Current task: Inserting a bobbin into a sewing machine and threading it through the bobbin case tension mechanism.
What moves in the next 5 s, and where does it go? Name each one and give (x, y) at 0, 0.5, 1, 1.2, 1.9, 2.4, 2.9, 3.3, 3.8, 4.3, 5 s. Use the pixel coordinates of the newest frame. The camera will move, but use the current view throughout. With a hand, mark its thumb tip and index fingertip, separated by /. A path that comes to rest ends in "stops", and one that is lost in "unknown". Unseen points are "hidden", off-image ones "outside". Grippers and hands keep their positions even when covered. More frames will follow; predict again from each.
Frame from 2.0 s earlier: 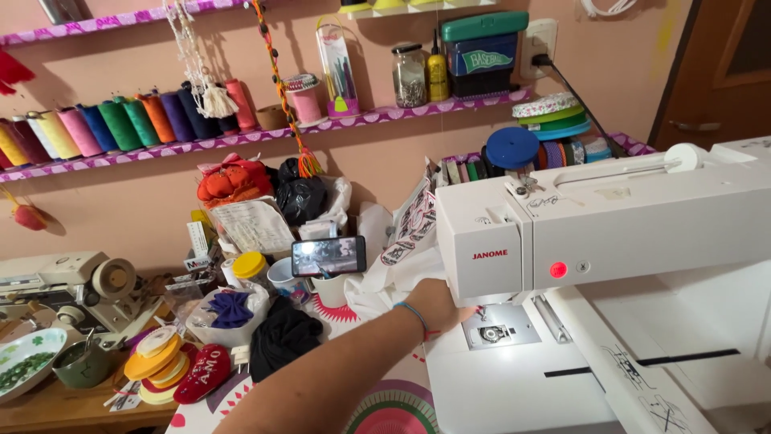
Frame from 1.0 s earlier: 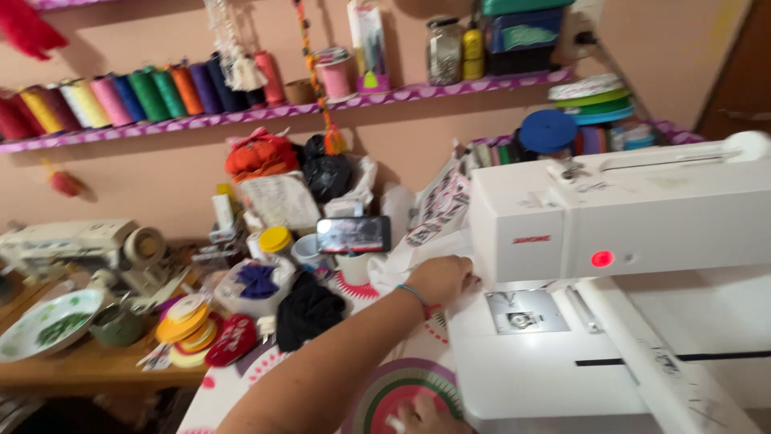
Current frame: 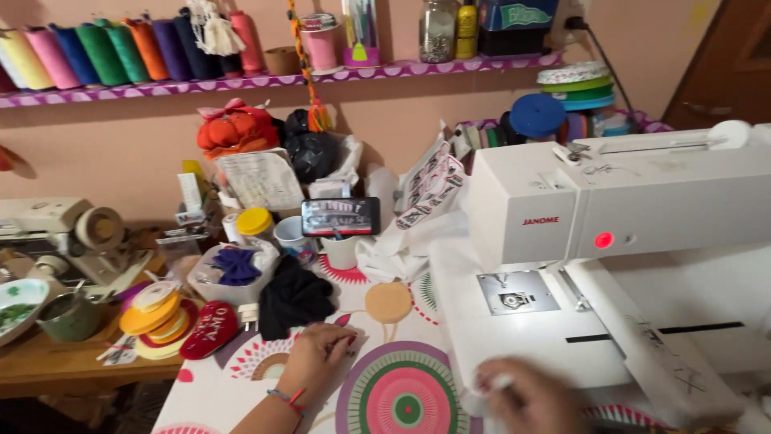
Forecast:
small white-handled screwdriver: (496, 383) (565, 286) (582, 291) hidden hidden hidden hidden (537, 295) (531, 293) (529, 297) (555, 322)
left hand: (346, 341)/(357, 338) (506, 339)/(492, 343) (510, 340)/(497, 301) (511, 338)/(497, 300) (510, 339)/(491, 299) (509, 337)/(491, 301) (486, 315)/(479, 297) (480, 313)/(479, 298) (479, 313)/(481, 295) (483, 316)/(484, 293) (512, 322)/(496, 267)
right hand: (500, 392)/(481, 377) (573, 293)/(573, 289) (580, 294)/(582, 285) (581, 305)/(579, 290) (580, 313)/(571, 303) (576, 303)/(568, 298) (545, 306)/(535, 297) (531, 297)/(526, 299) (529, 293)/(520, 294) (534, 291)/(523, 294) (564, 323)/(552, 321)

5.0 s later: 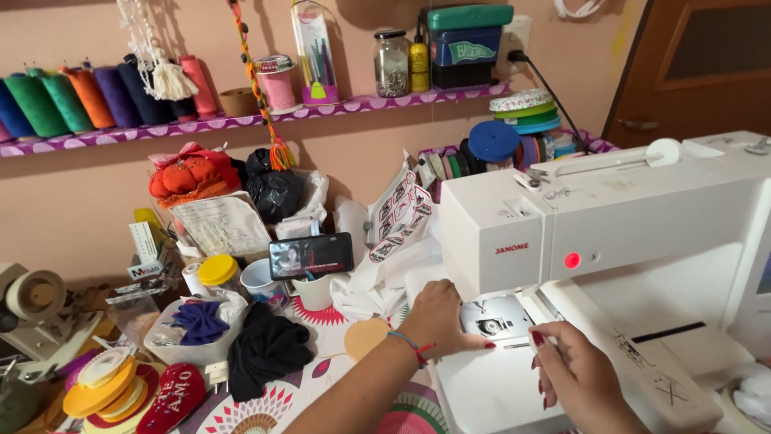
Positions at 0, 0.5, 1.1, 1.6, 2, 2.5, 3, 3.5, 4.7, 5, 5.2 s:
silver needle plate: (495, 318) (501, 317) (502, 316) (496, 315) (496, 316) (496, 317) (493, 321) (487, 320) (479, 339) (484, 336) (485, 334)
small white-handled screwdriver: (532, 344) (562, 377) (556, 358) (529, 335) (532, 344) (536, 361) (534, 363) (534, 353) (532, 374) stops
left hand: (492, 348)/(470, 293) (478, 339)/(463, 314) (473, 338)/(466, 325) (476, 332)/(468, 312) (478, 334)/(460, 305) (480, 340)/(455, 287) (477, 344)/(452, 289) (477, 345)/(453, 292) (468, 369)/(463, 318) (478, 365)/(465, 323) (480, 366)/(461, 315)
right hand: (541, 343)/(529, 342) (576, 379)/(558, 373) (561, 346)/(563, 334) (539, 324)/(540, 324) (544, 326)/(545, 337) (548, 341)/(533, 328) (540, 339)/(531, 322) (540, 336)/(521, 327) (533, 349)/(511, 333) stops

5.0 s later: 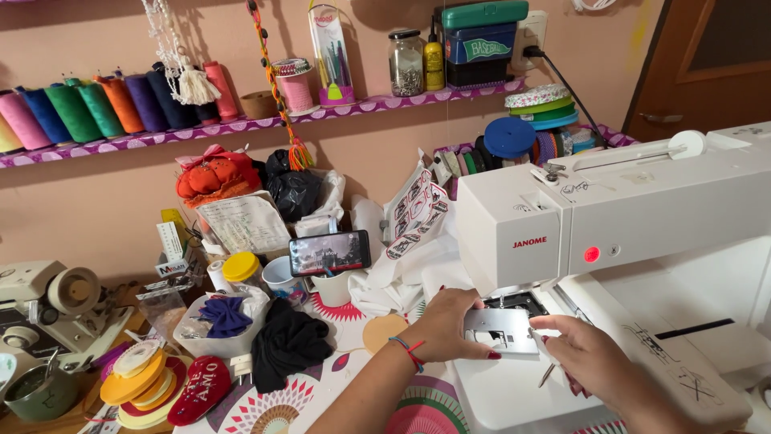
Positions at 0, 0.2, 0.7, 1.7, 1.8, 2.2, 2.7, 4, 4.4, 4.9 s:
silver needle plate: (500, 330) (500, 329) (494, 327) (496, 349) (498, 356) (492, 382) (446, 393) (289, 423) stops
small white-handled screwdriver: (552, 366) (552, 365) (534, 337) (534, 356) (536, 353) (529, 362) (498, 370) hidden hidden hidden
left hand: (494, 359)/(481, 317) (496, 359)/(477, 309) (489, 359)/(475, 312) (490, 384)/(497, 316) (491, 393)/(500, 323) (481, 432)/(484, 344) outside/(427, 359) (486, 384)/(468, 352) (525, 359)/(501, 324) (520, 362)/(483, 342)
right hand: (553, 342)/(529, 325) (549, 339)/(530, 322) (541, 325)/(517, 324) (521, 328)/(535, 344) (522, 325)/(540, 341) (519, 340)/(518, 352) (495, 351)/(498, 359) (520, 417)/(504, 414) (530, 318)/(524, 325) (512, 318)/(526, 334)

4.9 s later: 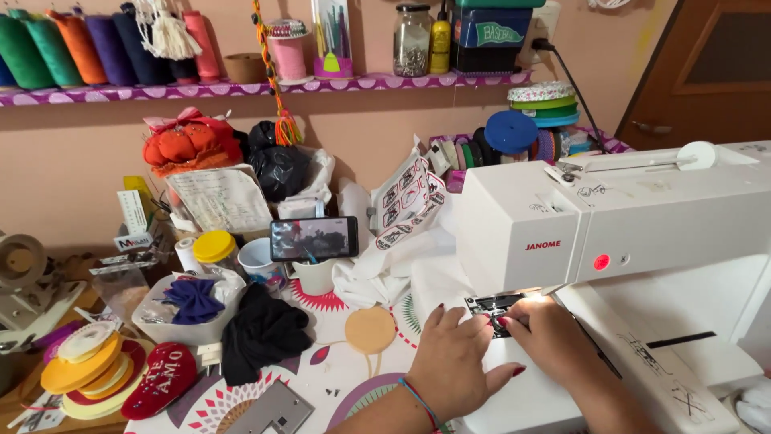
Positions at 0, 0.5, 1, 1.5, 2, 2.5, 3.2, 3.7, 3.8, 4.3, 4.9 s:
black bobbin case: (498, 323) (498, 323) (498, 323) (498, 323) (498, 323) (500, 324) (331, 361) (339, 371) (338, 373) stops
white thread bobbin: hidden (517, 317) (529, 320) (526, 326) (523, 321) (534, 320) (356, 381) (358, 381) (358, 381) (354, 385) (358, 380)
left hand: (519, 368)/(480, 344) (516, 369)/(480, 342) (513, 371)/(484, 331) (513, 368)/(485, 334) (515, 373)/(489, 324) (509, 367)/(486, 321) (321, 395)/(334, 351) (323, 375)/(337, 371) (322, 371)/(335, 373) (314, 364)/(342, 353) (320, 371)/(350, 366)
right hand: (507, 320)/(520, 336) (504, 322)/(508, 329) (522, 321)/(509, 308) (514, 327)/(500, 312) (510, 323)/(507, 324) (519, 318)/(516, 319) (343, 382)/(336, 381) (346, 387)/(340, 380) stops

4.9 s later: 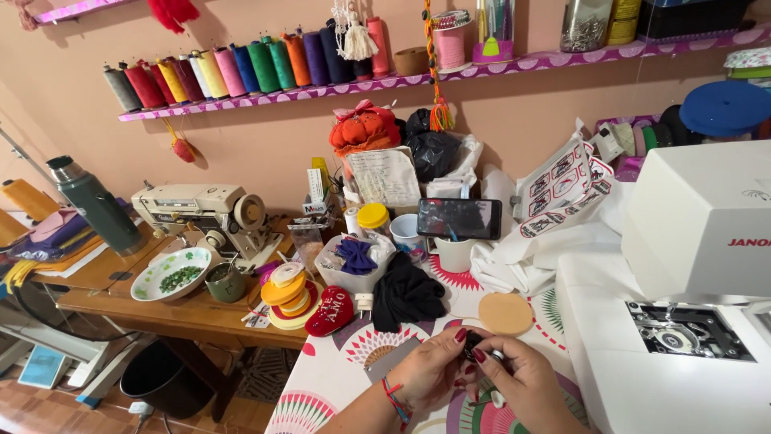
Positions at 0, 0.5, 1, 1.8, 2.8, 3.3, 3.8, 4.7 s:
black bobbin case: (472, 346) (473, 350) (473, 361) (470, 367) (472, 360) (470, 350) (453, 337) (454, 389)
white thread bobbin: (496, 354) (500, 353) (508, 344) (505, 345) (497, 359) (483, 390) (530, 344) (503, 359)
left hand: (463, 334)/(491, 337) (465, 337)/(489, 348) (465, 336)/(488, 373) (469, 338)/(489, 385) (470, 340)/(487, 372) (460, 328)/(484, 352) (462, 343)/(462, 329) (473, 376)/(479, 345)
right hand: (483, 360)/(477, 353) (485, 356)/(480, 351) (495, 347)/(493, 344) (492, 348)/(490, 348) (484, 361)/(478, 359) (473, 394)/(464, 383) (513, 344)/(505, 347) (490, 362)/(485, 359)

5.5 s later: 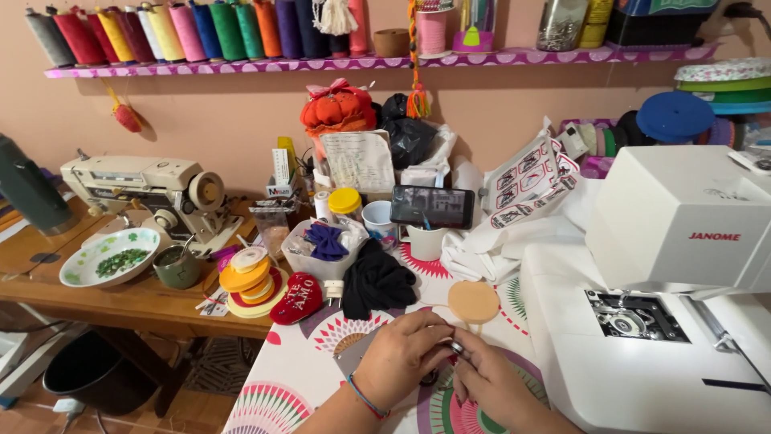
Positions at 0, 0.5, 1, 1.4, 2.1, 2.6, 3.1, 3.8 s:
white thread bobbin: (457, 347) (451, 345) (450, 343) (451, 340) (475, 320) (475, 325) (481, 321) (510, 312)
thin dark ring: hidden hidden hidden (445, 338) (444, 326) (430, 325) (430, 353) (404, 390)
left hand: (448, 348)/(450, 332) (455, 353)/(435, 353) (441, 346)/(435, 343) (443, 339)/(443, 337) (434, 333)/(433, 336) (426, 324)/(424, 323) (427, 342)/(443, 347) (432, 344)/(413, 356)
right hand: (457, 362)/(440, 328) (465, 355)/(442, 325) (457, 352)/(451, 335) (464, 349)/(451, 331) (486, 325)/(473, 310) (485, 322)/(465, 323) (491, 322)/(472, 320) (518, 316)/(499, 306)

